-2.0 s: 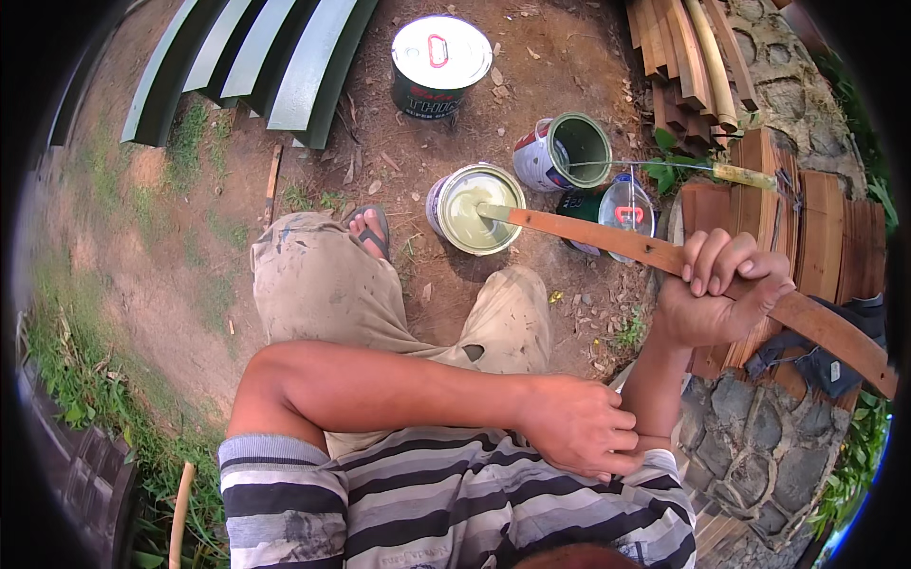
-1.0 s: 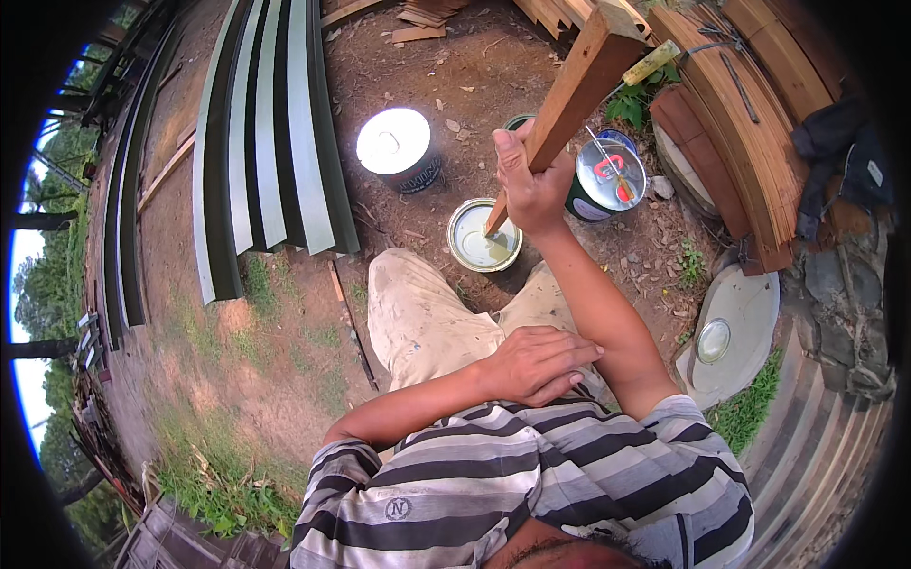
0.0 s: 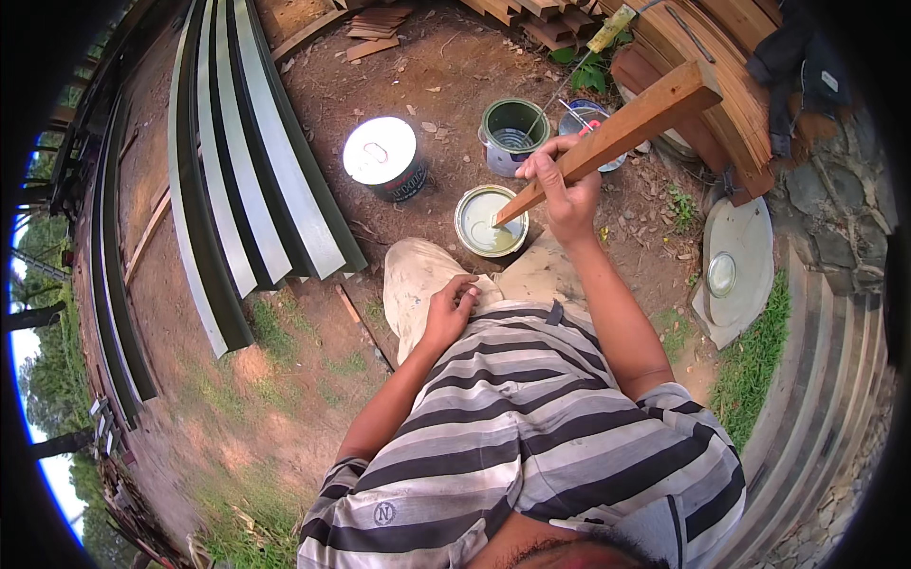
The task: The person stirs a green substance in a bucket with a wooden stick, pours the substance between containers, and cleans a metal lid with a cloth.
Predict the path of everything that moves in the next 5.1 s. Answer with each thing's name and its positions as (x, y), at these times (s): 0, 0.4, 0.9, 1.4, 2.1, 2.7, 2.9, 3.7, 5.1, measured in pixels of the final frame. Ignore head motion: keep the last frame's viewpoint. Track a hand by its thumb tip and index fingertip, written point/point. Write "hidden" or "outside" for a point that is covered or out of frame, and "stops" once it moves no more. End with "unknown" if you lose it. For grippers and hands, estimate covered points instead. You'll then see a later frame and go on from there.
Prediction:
long wooden stirring stick: (587, 156) (573, 162) (569, 158) (571, 156) (586, 161) (597, 160) (611, 162) (633, 161) (703, 186)
right hand: (539, 150)/(541, 158) (515, 153)/(527, 179) (528, 143)/(536, 173) (523, 145)/(535, 177) (540, 145)/(543, 174) (563, 138)/(565, 167) (608, 130)/(602, 163) (667, 112)/(652, 147) unknown

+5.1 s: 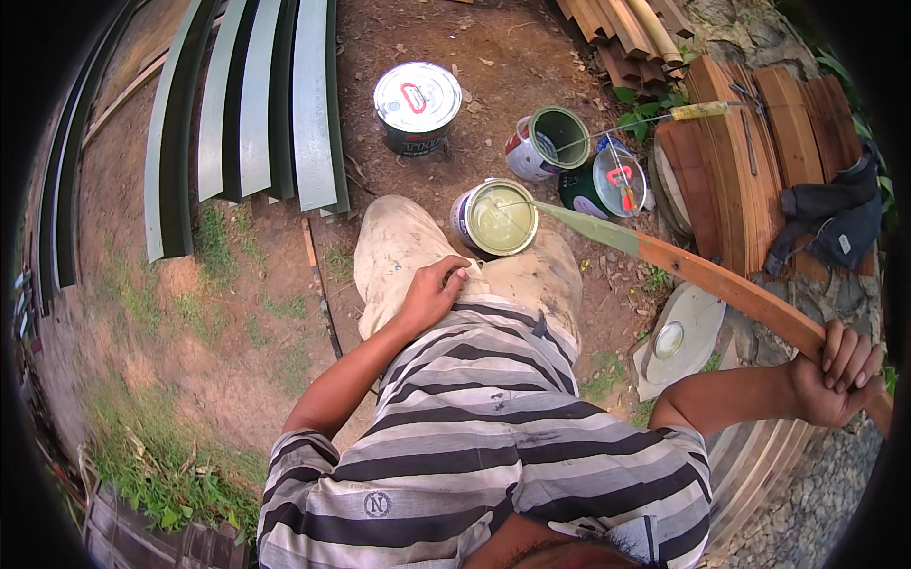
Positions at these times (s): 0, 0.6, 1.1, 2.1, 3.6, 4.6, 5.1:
long wooden stirring stick: (733, 290) (734, 291) (736, 297) (726, 271) (643, 102) (648, 114) (644, 119)
open white paint can with dark green interior: (549, 142) (549, 142) (549, 142) (546, 144) (531, 153) stops
left hand: (462, 272)/(466, 267) (461, 270)/(466, 264) (459, 267)/(466, 262) (507, 141)/(511, 143) (405, 232)/(405, 213) stops
right hand: (876, 382)/(857, 384) (877, 385)/(859, 388) (877, 384)/(858, 388) (831, 317)/(804, 319) (672, 79)/(645, 86) (665, 88)/(691, 124) (671, 96)/(699, 136)

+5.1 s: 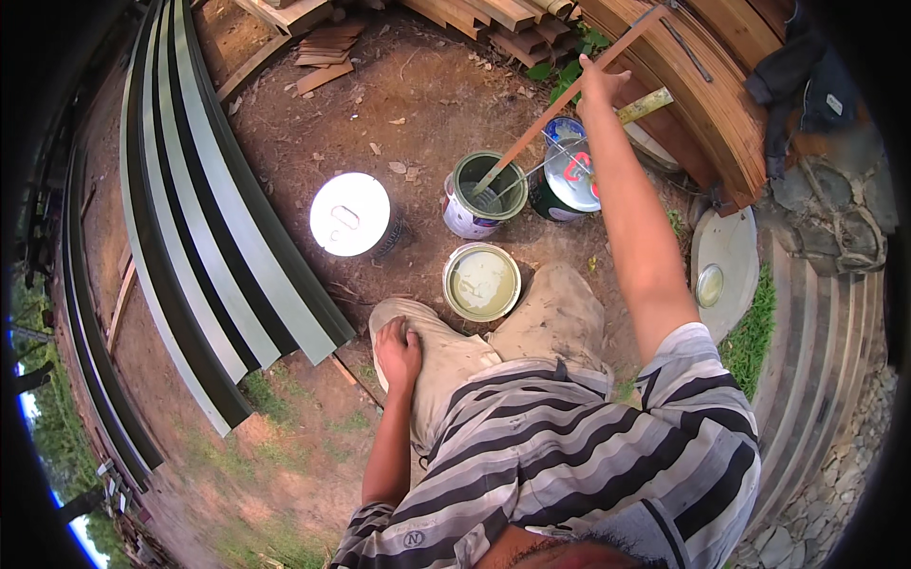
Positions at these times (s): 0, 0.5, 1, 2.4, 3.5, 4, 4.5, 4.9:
long wooden stirring stick: (567, 97) (564, 99) (565, 110) (556, 118) stops
paint can of light green paint with white handle: (481, 282) (481, 282) (481, 282) (481, 282) (477, 298) (480, 295) (459, 277) (445, 261)
left hand: (410, 332)/(404, 318) (409, 330)/(402, 316) (408, 331)/(403, 319) (428, 277)/(437, 275) (435, 276)/(436, 271) (444, 284)/(453, 286) (415, 299)/(422, 293) (391, 302)/(408, 296)
right hand: (578, 55)/(633, 75) (573, 63)/(583, 70) (582, 64)/(618, 79) (517, 253)/(517, 256) (484, 288)/(488, 295) (490, 295)/(497, 302) (449, 279)/(455, 281) (439, 247)/(450, 253)

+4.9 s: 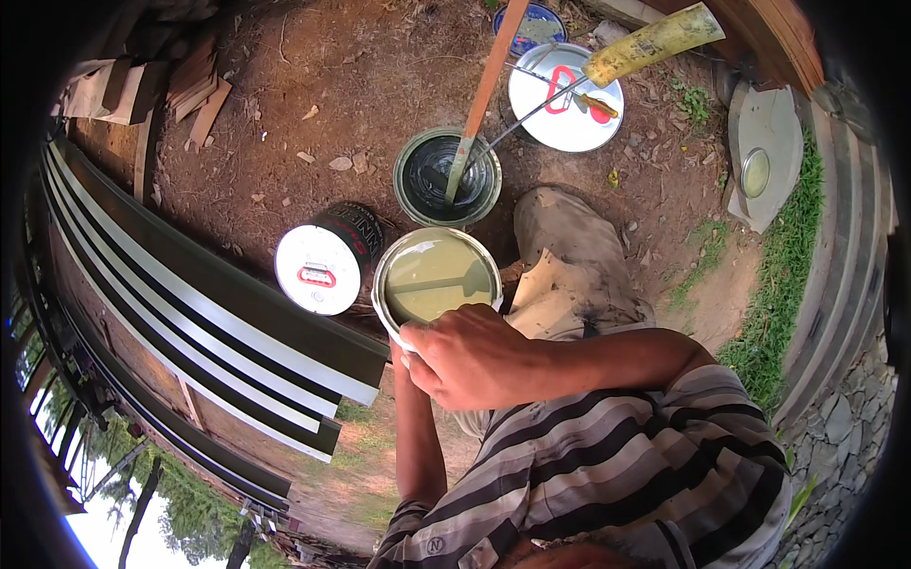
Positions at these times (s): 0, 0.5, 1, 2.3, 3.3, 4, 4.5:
paint can of light green paint with white handle: (437, 284) (426, 272) (420, 271) (420, 273) (422, 279) (411, 290) (405, 289)
left hand: (404, 339)/(418, 320) (386, 329)/(405, 314) (371, 314)/(391, 302) (374, 317)/(389, 312) (374, 332)/(395, 315) (371, 333)/(390, 320) (357, 330)/(376, 313)
right hand: (412, 360)/(428, 351) (393, 329)/(413, 324) (389, 315)/(405, 313) (389, 315)/(406, 310) (391, 329)/(408, 322) (400, 330)/(411, 322) (402, 330)/(411, 326)

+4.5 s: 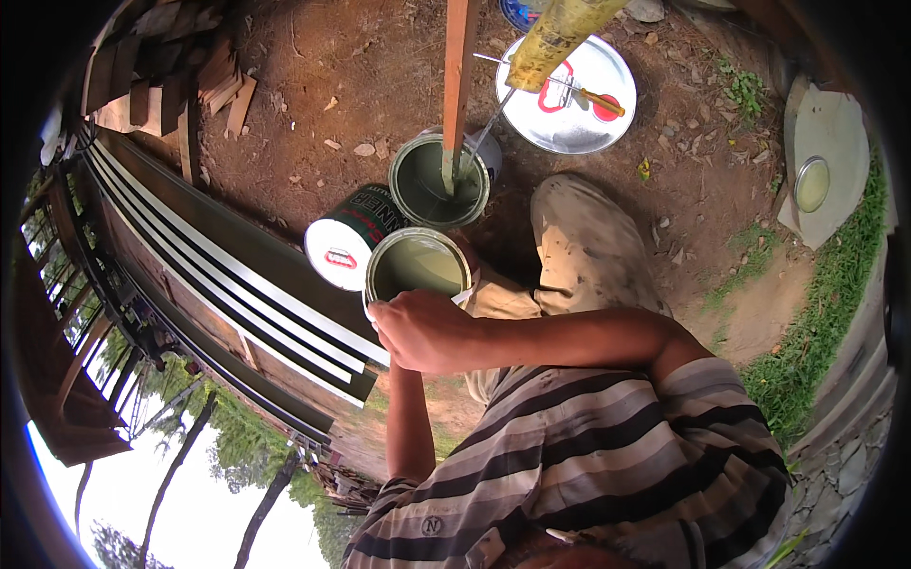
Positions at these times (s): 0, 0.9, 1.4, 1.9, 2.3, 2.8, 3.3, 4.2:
paint can of light green paint with white handle: (420, 272) (419, 273) (420, 272) (423, 272) (425, 271) (423, 272) (424, 269) (483, 297)
left hand: (374, 308)/(393, 291) (349, 240)/(370, 249) (380, 216)/(383, 226) (417, 208)/(399, 193) (433, 206)/(421, 194) (385, 214)/(410, 185) (375, 212)/(403, 197) (393, 238)/(404, 200)
right hand: (385, 329)/(393, 326) (398, 338)/(399, 330) (396, 335)/(398, 333) (389, 333)/(390, 327) (388, 332)/(386, 323) (392, 336)/(394, 332) (404, 335)/(407, 332) (459, 349)/(461, 340)

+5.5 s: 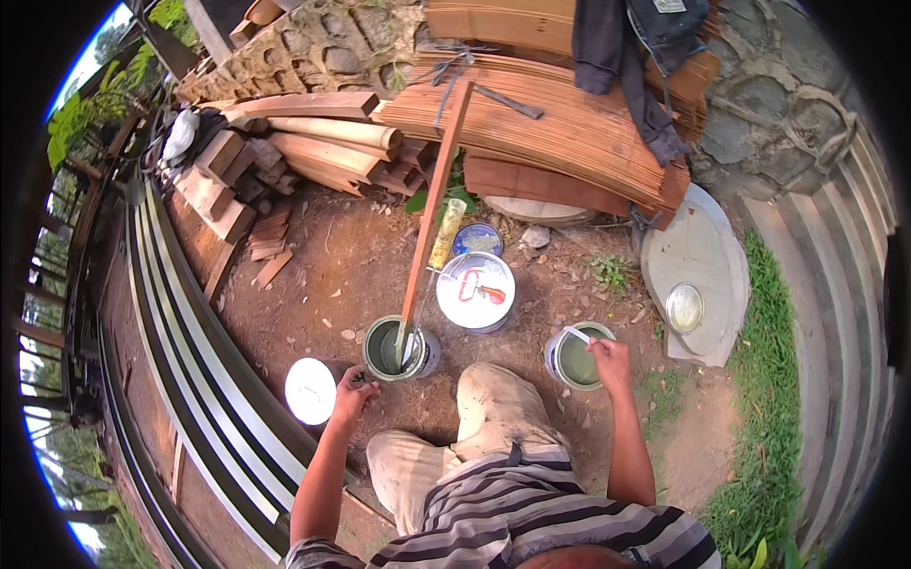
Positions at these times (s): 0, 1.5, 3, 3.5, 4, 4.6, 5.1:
paint can of light green paint with white handle: (579, 356) (595, 333) stops
left hand: (375, 385)/(367, 369) (375, 564)/(369, 549) outside outside outside outside outside
right hand: (593, 339)/(589, 349) (497, 414)/(487, 401) outside outside outside outside outside

